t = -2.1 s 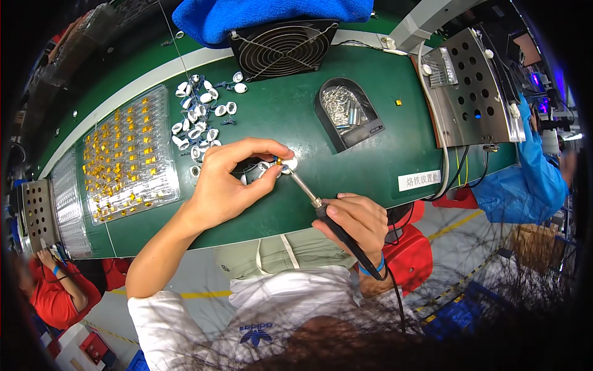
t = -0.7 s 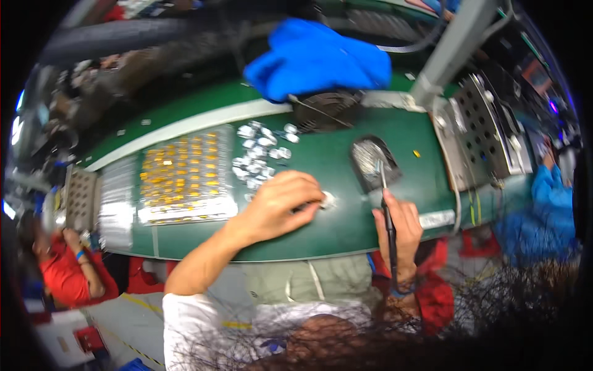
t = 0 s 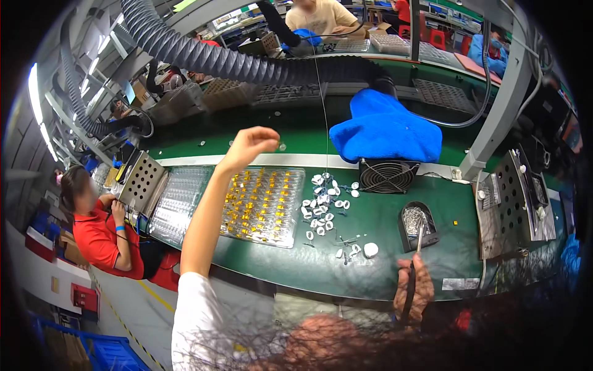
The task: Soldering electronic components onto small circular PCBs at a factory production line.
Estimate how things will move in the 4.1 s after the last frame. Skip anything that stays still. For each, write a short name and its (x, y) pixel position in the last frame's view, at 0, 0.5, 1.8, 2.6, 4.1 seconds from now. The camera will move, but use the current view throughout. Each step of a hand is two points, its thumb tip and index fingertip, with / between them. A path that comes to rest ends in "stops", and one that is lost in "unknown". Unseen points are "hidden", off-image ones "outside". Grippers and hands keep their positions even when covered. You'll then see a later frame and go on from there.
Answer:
soldering iron with black handle: (412, 274) (411, 276) (387, 265) (393, 274) (409, 302)
left hand: (270, 143)/(273, 137) (229, 144)/(231, 138) (354, 268)/(363, 261) (254, 171)/(257, 165) (355, 230)/(360, 226)
right hand: (400, 270)/(414, 253) (397, 273)/(411, 255) (367, 275)/(370, 265) (377, 270)/(386, 256) (393, 310)/(411, 283)

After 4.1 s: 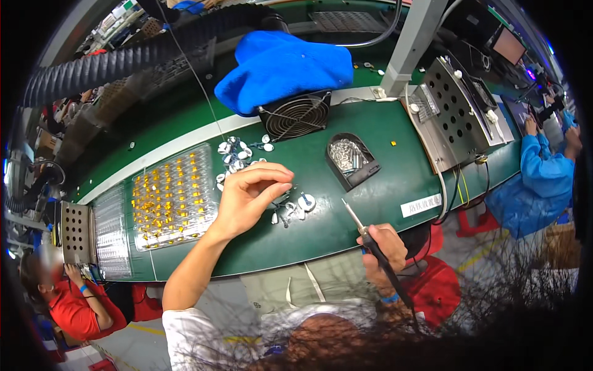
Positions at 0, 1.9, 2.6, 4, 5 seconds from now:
soldering iron with black handle: (372, 246) (348, 252) (347, 252) (348, 252) (374, 217)
left hand: (283, 188)/(287, 182) (303, 204)/(308, 197) (301, 208)/(309, 193) unknown
right hand: (359, 260)/(367, 225) (331, 250)/(342, 237) (332, 250)/(341, 238) (332, 251)/(341, 238) (357, 212)/(365, 189)

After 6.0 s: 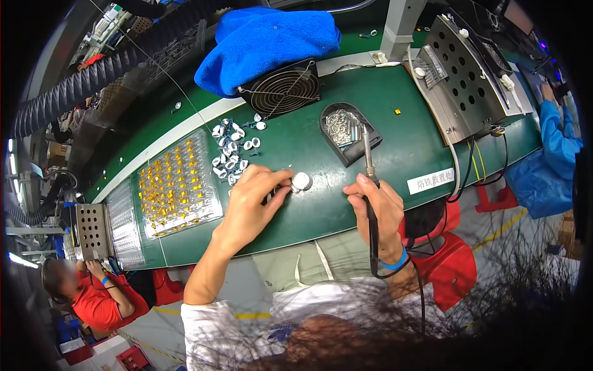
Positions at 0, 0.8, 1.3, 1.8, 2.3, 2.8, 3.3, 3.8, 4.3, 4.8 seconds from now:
soldering iron with black handle: (372, 197) (370, 196) (359, 201) (353, 205) (342, 200) (345, 199) (362, 206) (359, 227) (351, 228) (351, 228)
small yellow battery: hidden hidden hidden hidden hidden hidden (278, 158) (296, 169) (300, 175) hidden
left hand: (285, 191)/(289, 172) (179, 110)/(180, 99) (207, 159)/(205, 138) (295, 178)/(299, 165) (206, 182)/(204, 172) (178, 194)/(174, 183) (279, 166)/(280, 145) (293, 178)/(297, 161) (297, 182)/(302, 170) unknown
right hand: (349, 194)/(356, 174) (353, 189)/(358, 169) (335, 191)/(346, 168) (329, 199)/(332, 186) (323, 204)/(321, 192) (323, 204)/(325, 188) (335, 213)/(338, 193) (339, 230)/(357, 208) (333, 229)/(346, 212) (333, 230)/(346, 211)

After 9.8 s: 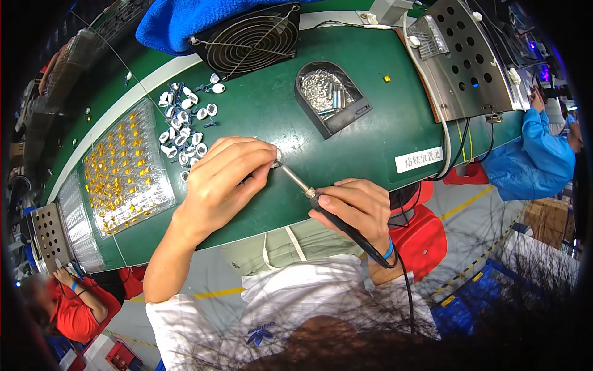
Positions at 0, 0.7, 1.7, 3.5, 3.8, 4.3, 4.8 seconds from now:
soldering iron with black handle: (329, 213) (331, 213) (361, 172) (315, 180) (328, 179) (331, 193) (336, 211)
white earbud shell with PCB: (276, 161) (276, 161) (246, 172) (121, 73) stops
small yellow battery: hidden hidden (231, 168) (123, 80) stops
right hand: (311, 211)/(323, 197) (314, 211)/(327, 197) (340, 165)/(352, 138) (299, 181)/(291, 174) (298, 181)/(289, 166) (296, 197)/(306, 174) (313, 213)/(333, 190)

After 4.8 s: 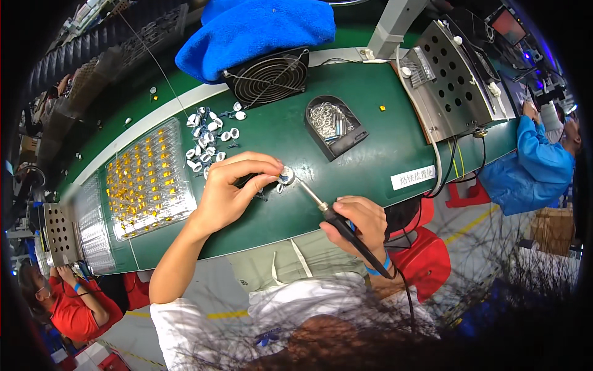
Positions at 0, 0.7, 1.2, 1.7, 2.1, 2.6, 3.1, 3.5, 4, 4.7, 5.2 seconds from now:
soldering iron with black handle: (338, 224) (330, 225) (330, 225) (332, 225) (334, 224) (349, 223) (337, 223) (333, 222) (334, 224) (348, 195) (353, 182)
white earbud shell with PCB: (286, 175) (286, 175) (286, 175) (286, 175) (286, 175) (286, 175) (286, 175) (286, 175) (286, 175) (212, 105) (188, 83)
left hand: (269, 178)/(276, 172) (270, 183)/(276, 177) (272, 183)/(278, 175) (272, 184)/(278, 175) (273, 184)/(280, 177) (278, 182)/(280, 172) (275, 183)/(279, 167) (277, 183)/(279, 167) (278, 183)/(280, 168) (217, 179)/(217, 166) (187, 85)/(180, 86)
right hand: (318, 226)/(335, 204) (312, 225)/(323, 210) (313, 225)/(323, 209) (314, 226)/(324, 208) (314, 227)/(327, 208) (327, 227)/(344, 203) (321, 225)/(333, 204) (318, 226)/(327, 205) (319, 228)/(329, 206) (331, 208)/(345, 176) (338, 193)/(349, 165)

